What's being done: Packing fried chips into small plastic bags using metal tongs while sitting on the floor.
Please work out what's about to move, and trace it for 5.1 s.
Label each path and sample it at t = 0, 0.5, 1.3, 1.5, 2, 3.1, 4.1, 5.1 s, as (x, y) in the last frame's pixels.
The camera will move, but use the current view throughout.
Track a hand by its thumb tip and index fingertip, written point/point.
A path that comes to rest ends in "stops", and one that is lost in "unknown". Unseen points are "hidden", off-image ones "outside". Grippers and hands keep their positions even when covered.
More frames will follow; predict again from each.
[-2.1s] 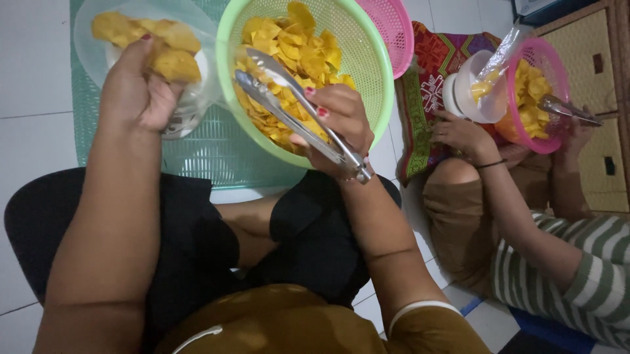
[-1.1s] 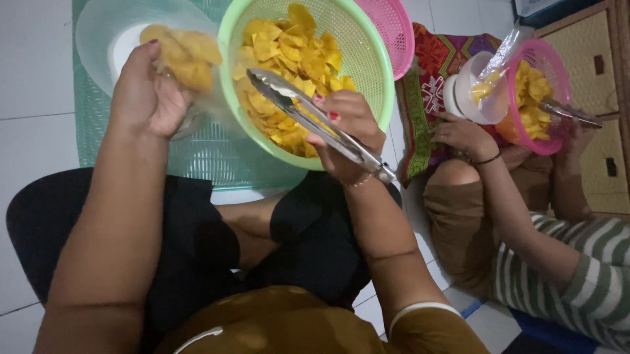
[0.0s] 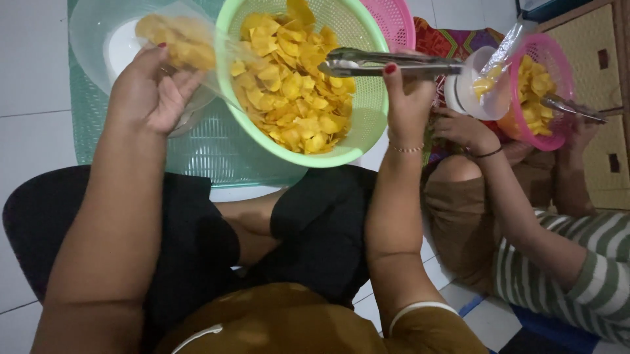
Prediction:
metal tongs: (392, 64) (374, 58) (371, 56) (370, 58) (366, 59) (333, 76) (376, 86) (327, 78)
large yellow fried chip: hidden hidden hidden hidden hidden hidden (274, 82) (241, 67)
left hand: (162, 52)/(170, 39) (162, 54)/(168, 43) (165, 57)/(172, 47) (165, 56)/(172, 45) (165, 56)/(172, 44) (162, 55)/(175, 46) (164, 52)/(167, 34) (171, 53)/(152, 19)
right hand: (385, 66)/(393, 49) (363, 63)/(380, 46) (361, 59)/(380, 47) (356, 65)/(369, 47) (357, 58)/(367, 49) (317, 79)/(337, 71) (384, 93)/(383, 72) (341, 83)/(334, 70)

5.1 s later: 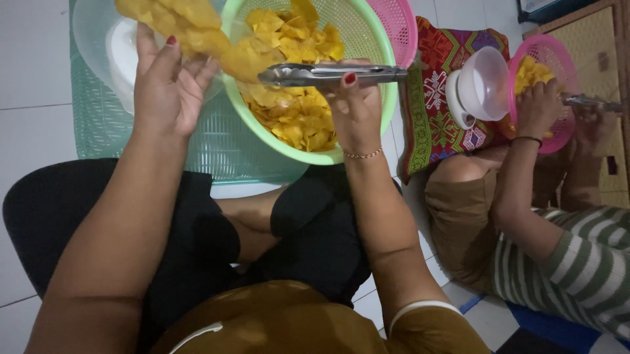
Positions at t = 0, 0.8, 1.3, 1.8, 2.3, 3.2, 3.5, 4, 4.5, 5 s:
metal tongs: (333, 75) (301, 72) (323, 96) (393, 72) (336, 73) (377, 62) (380, 63) (330, 73) (386, 62) (364, 100)
clear plastic bag of chips: (192, 31) (187, 28) (182, 26) (176, 26) (174, 30) (182, 33) stops
large yellow fried chip: (246, 61) (220, 44) hidden hidden hidden hidden hidden hidden hidden hidden
left hand: (174, 45)/(155, 10) (196, 54)/(140, 23) (173, 45)/(153, 18) (152, 35)/(168, 26) (144, 34)/(165, 28) (156, 39)/(170, 32) (156, 40)/(171, 32) (158, 41)/(174, 35) (158, 40)/(170, 33) (162, 44)/(174, 38)
right hand: (347, 80)/(340, 67) (314, 84)/(314, 65) (309, 106)/(327, 89) (381, 92)/(420, 61) (315, 82)/(329, 58) (367, 62)/(380, 52) (371, 61)/(381, 54) (314, 76)/(336, 63) (372, 61)/(384, 51) (367, 116)/(382, 90)

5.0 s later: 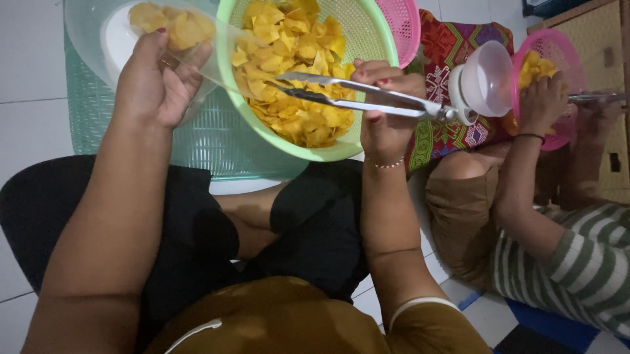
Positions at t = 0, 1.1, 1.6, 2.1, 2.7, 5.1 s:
metal tongs: (364, 96) (283, 104) (266, 120) (387, 104) (264, 149) (373, 147)
clear plastic bag of chips: (183, 30) (199, 25) (164, 32) (160, 50) (168, 52) hidden
left hand: (159, 39)/(171, 33) (199, 59)/(179, 6) (174, 41)/(157, 22) (143, 64)/(106, 31) (75, 89)/(48, 53) unknown
right hand: (367, 112)/(382, 86) (273, 117)/(288, 112) (258, 142)/(277, 124) (364, 134)/(414, 96) (255, 182)/(268, 141) (370, 153)/(370, 151)

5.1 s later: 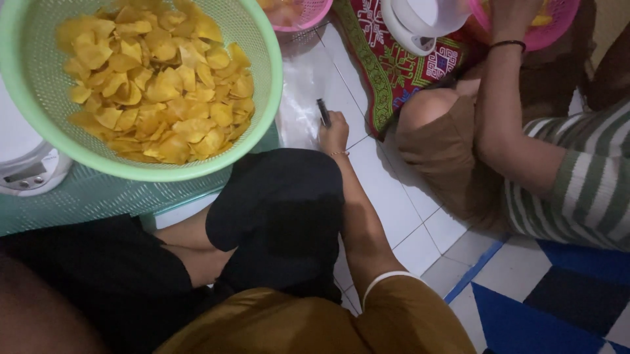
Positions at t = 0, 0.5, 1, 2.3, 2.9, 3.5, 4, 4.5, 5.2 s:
metal tongs: (324, 113) (341, 122) (340, 112) (338, 101) (54, 175) (95, 134) (8, 191) (11, 204) (1, 240)
right hand: (322, 122)/(323, 118) (328, 120)/(327, 116) (320, 119)/(320, 116) (314, 92)/(310, 67) (58, 204)/(36, 199) (58, 158)/(39, 128) outside (6, 186)/outside outside

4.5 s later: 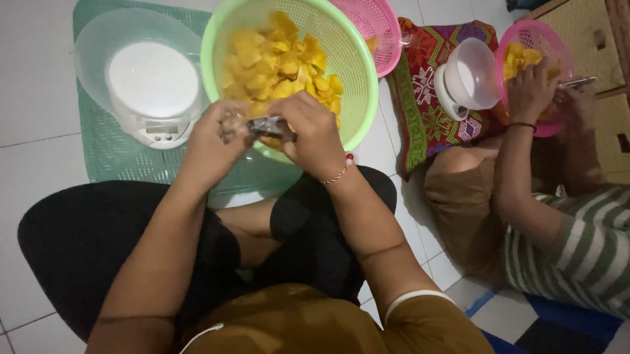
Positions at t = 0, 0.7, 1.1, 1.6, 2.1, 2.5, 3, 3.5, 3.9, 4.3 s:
metal tongs: (270, 127) (264, 146) (254, 149) (300, 108) (295, 141) (286, 138) (280, 165) (263, 168) (270, 152) (261, 155)
clear plastic bag: (241, 84) (229, 78) (204, 67) (147, 180) (126, 203) (128, 188) (135, 147) (129, 121) (125, 117) (137, 132)
left hand: (250, 127)/(246, 109) (251, 135)/(243, 83) (225, 131)/(208, 77) (220, 139)/(173, 95) (224, 144)/(179, 93) (227, 146)/(220, 93) (205, 152)/(202, 85) (167, 125)/(154, 69) (148, 110)/(154, 80) (157, 117)/(153, 77)
right hand: (275, 115)/(267, 115) (261, 125)/(265, 126) (257, 127)/(251, 125) (268, 121)/(281, 115) (269, 159)/(250, 134) (265, 144)/(258, 143) (264, 173)/(229, 133) (251, 168)/(215, 153) (255, 152)/(229, 130) (236, 162)/(233, 142)

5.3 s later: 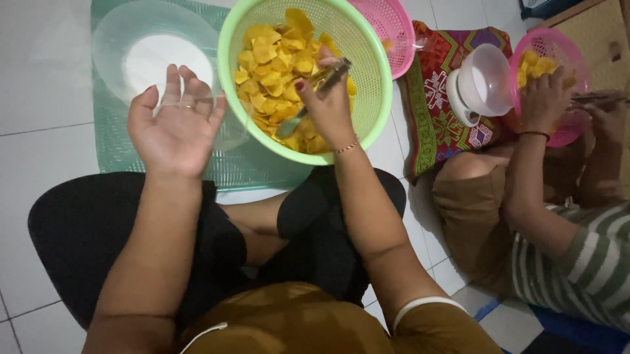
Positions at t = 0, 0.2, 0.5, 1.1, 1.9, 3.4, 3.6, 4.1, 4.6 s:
metal tongs: (315, 93) (320, 94) (333, 86) (360, 73) (364, 87) (280, 160) (282, 158) (283, 147) (358, 76)
clear plastic bag: (153, 88) (146, 81) (157, 83) (162, 83) (160, 86) (166, 98) (165, 96) (163, 90) (174, 93)
small yellow fried chip: hidden hidden hidden hidden hidden (208, 108) (192, 102) (177, 95) (164, 91)
left hand: (152, 92)/(169, 68) (149, 91)/(167, 68) (153, 89)/(169, 66) (157, 90)/(173, 68) (153, 91)/(168, 68) (170, 95)/(183, 76) (170, 95)/(183, 71) (190, 95)/(201, 72) (186, 92)/(192, 75)
right hand: (301, 81)/(320, 63) (306, 105)/(327, 68) (323, 99)/(340, 68) (351, 74)/(357, 63) (349, 96)/(363, 75) (268, 176)/(289, 156) (267, 176)/(288, 155) (276, 164)/(292, 147) (348, 82)/(367, 63)

